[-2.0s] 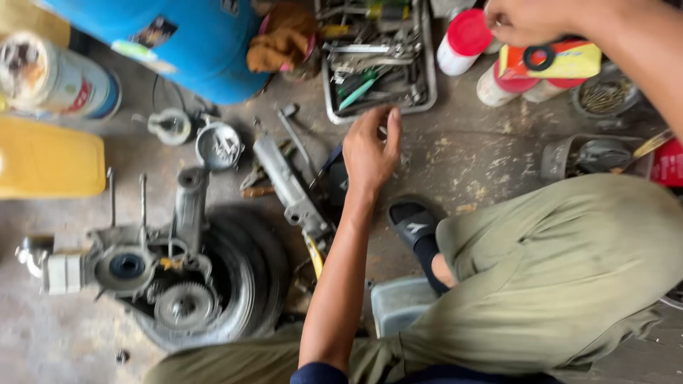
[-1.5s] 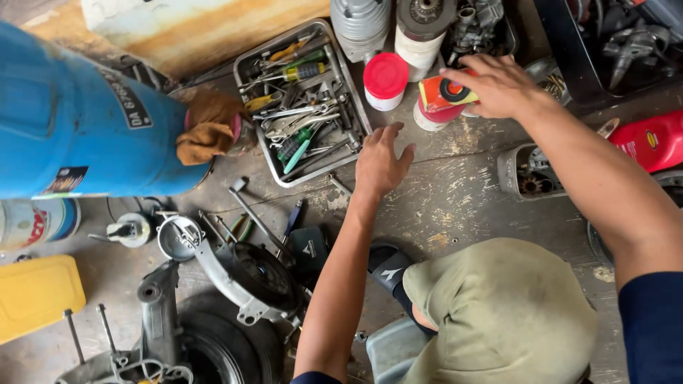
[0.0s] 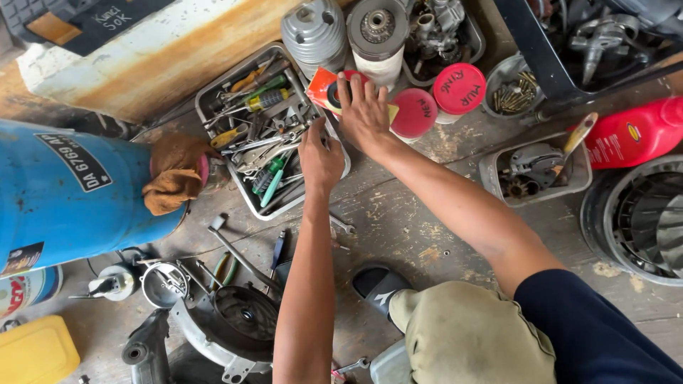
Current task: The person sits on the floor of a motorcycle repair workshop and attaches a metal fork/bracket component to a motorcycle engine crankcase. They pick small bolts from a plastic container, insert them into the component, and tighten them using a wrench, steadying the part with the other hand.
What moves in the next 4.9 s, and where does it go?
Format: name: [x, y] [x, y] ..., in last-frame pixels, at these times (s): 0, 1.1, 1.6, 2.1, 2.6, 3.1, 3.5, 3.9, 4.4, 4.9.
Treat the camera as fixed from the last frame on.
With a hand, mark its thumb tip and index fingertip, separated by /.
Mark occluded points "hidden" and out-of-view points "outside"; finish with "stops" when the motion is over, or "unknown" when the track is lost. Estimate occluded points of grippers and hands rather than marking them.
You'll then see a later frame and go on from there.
orange and yellow packet with black seal ring: [344, 96] [368, 109] stops
white plastic jar of nuts: [452, 102] [449, 153] [389, 204] [395, 219] [390, 217] [396, 216] [397, 211] [399, 215] [451, 167] [433, 149]
red lid marked MUR RING: [460, 87] [451, 143] [388, 198] [393, 214] [385, 211] [392, 209] [386, 210] [388, 215] [460, 163] [446, 143]
left hand: [332, 141]/[325, 119] [392, 194]/[386, 172] [388, 223]/[382, 168] [384, 242]/[387, 186] [411, 226]/[361, 202] [409, 222]/[372, 202] [406, 226]/[363, 192] [410, 225]/[372, 180] [217, 205]/[211, 202] [198, 205]/[192, 197]
right hand: [342, 113]/[342, 73] [436, 167]/[468, 119] [389, 219]/[388, 169] [395, 239]/[391, 191] [386, 235]/[390, 195] [386, 234]/[391, 197] [388, 238]/[393, 197] [385, 239]/[393, 198] [443, 185]/[475, 153] [435, 179]/[465, 176]

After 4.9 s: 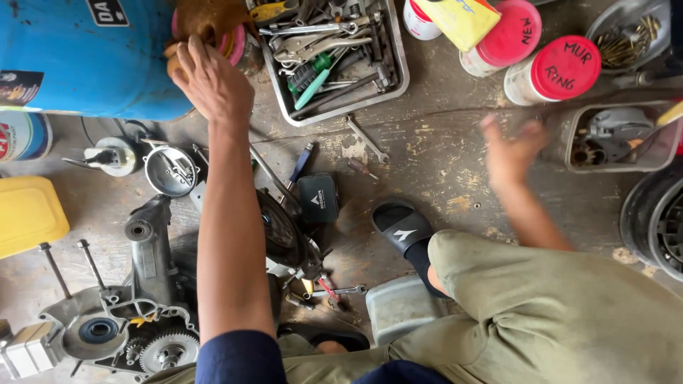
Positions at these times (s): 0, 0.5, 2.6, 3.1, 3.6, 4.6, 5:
brown rag: [206, 27] [213, 57] hidden hidden [306, 220] [289, 207] [293, 186]
short steel wrench: [367, 139] [350, 135] hidden hidden hidden hidden hidden
blue-handled tool: [300, 164] [300, 164] [300, 92] hidden hidden hidden hidden
yellow cutter and red brush bunch: [320, 287] [320, 287] [320, 287] [320, 287] [320, 287] [290, 257] [279, 267]
left hand: [220, 78]/[216, 65] [185, 66]/[177, 41] unknown
right hand: [490, 117]/[523, 123] [362, 163]/[360, 137] [313, 86]/[313, 80] unknown

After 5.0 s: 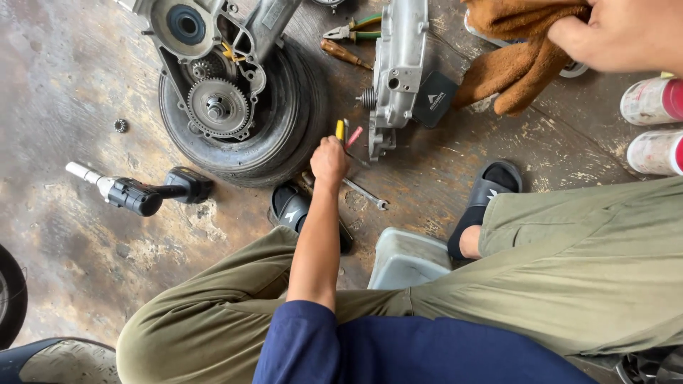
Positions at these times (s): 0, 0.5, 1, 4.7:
brown rag: [518, 51] [637, 43] outside outside
yellow cutter and red brush bunch: [346, 134] [335, 8] outside outside
wrench and screwdriver bunch: [363, 192] [363, 192] hidden [508, 64]
left hand: [340, 147]/[334, 147] [350, 52]/[336, 34] [525, 6]/[517, 4] [485, 97]/[476, 96]

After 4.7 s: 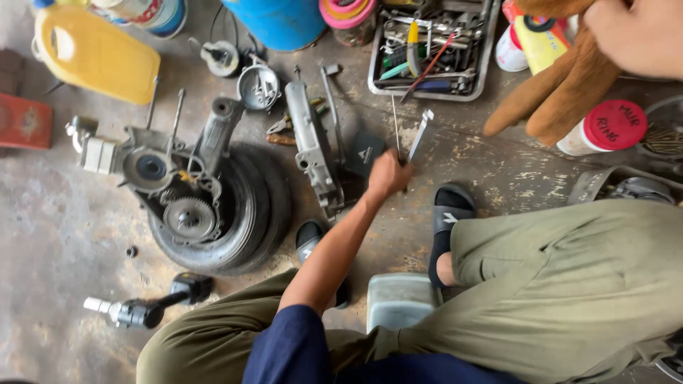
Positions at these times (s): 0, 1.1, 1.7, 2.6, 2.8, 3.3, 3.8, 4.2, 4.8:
brown rag: [557, 80] [583, 47] [539, 60] [531, 68] [536, 72] [529, 86] [535, 82] [541, 60] [517, 96]
wrench and screwdriver bunch: [410, 139] [389, 66] [371, 63] stops
left hand: [407, 166]/[401, 165] [399, 68]/[384, 64] [485, 40]/[485, 28] [543, 7]/outside outside [556, 2]/outside [538, 28]/[544, 11] [508, 15]/[508, 16] [474, 17]/[471, 22]
right hand: [604, 8]/[596, 17] [629, 29]/outside [587, 54]/[568, 40] [579, 58]/[571, 46] [579, 53]/[596, 13] [593, 45]/[596, 16] [580, 54]/[586, 36] [609, 42]/[612, 52] [636, 77]/[639, 95]

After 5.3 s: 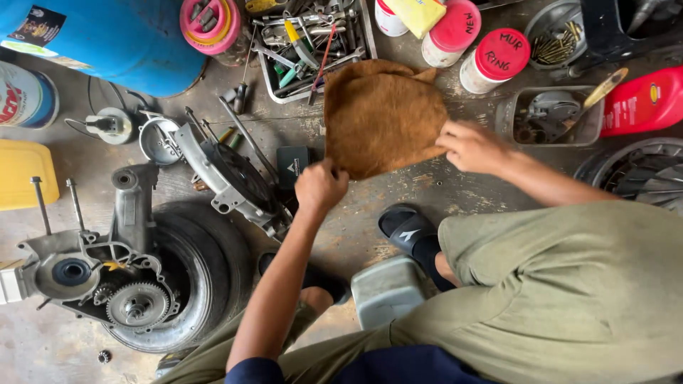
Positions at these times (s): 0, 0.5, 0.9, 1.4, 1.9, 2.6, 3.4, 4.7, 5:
white plastic jar of nuts: [485, 70] [485, 70] [500, 62] [495, 63] [449, 99] [428, 138] [423, 160] [426, 164] [419, 171]
red lid marked MUR RING: [503, 53] [503, 53] [520, 43] [512, 43] [443, 77] [379, 125] [358, 131] [353, 140] [353, 140]
brown rag: [382, 117] [394, 135] [399, 133] [402, 135] [395, 130] stops
left hand: [340, 177]/[334, 177] [355, 202]/[343, 196] [372, 145]/[366, 141] [368, 127]/[371, 105] [411, 112]/[396, 73] [388, 148]/[370, 118] [376, 155]/[370, 123] [395, 145]/[397, 143] [404, 145]/[408, 136]
right hand: [450, 151]/[441, 148] [448, 185]/[440, 176] [473, 91]/[532, 70] [483, 79]/[535, 62] [436, 127]/[461, 80] [426, 168]/[434, 122] [417, 174]/[428, 147] [413, 160]/[419, 122] [411, 141]/[403, 131]

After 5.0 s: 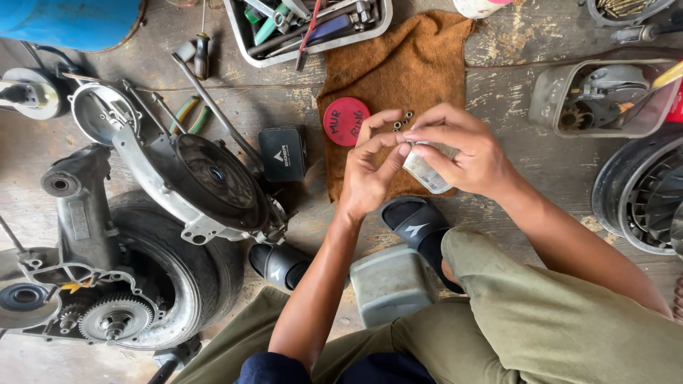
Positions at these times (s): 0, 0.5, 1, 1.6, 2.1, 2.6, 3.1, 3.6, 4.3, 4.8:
small metal nut: [406, 142] [413, 157] [415, 162] hidden hidden [289, 202] stops
left hand: [408, 150]/[414, 139] [417, 165]/[419, 152] [418, 168]/[423, 155] [350, 188]/[349, 187] [204, 173]/[124, 160] [202, 164]/[135, 154] stops
right hand: [417, 150]/[409, 139] [423, 162]/[417, 154] [421, 168]/[414, 159] [400, 153]/[411, 152] [284, 205]/[282, 200] [293, 204]/[285, 198] [292, 204]/[285, 199] [286, 193]/[296, 207] [282, 194]/[298, 211] [284, 196]/[301, 210]

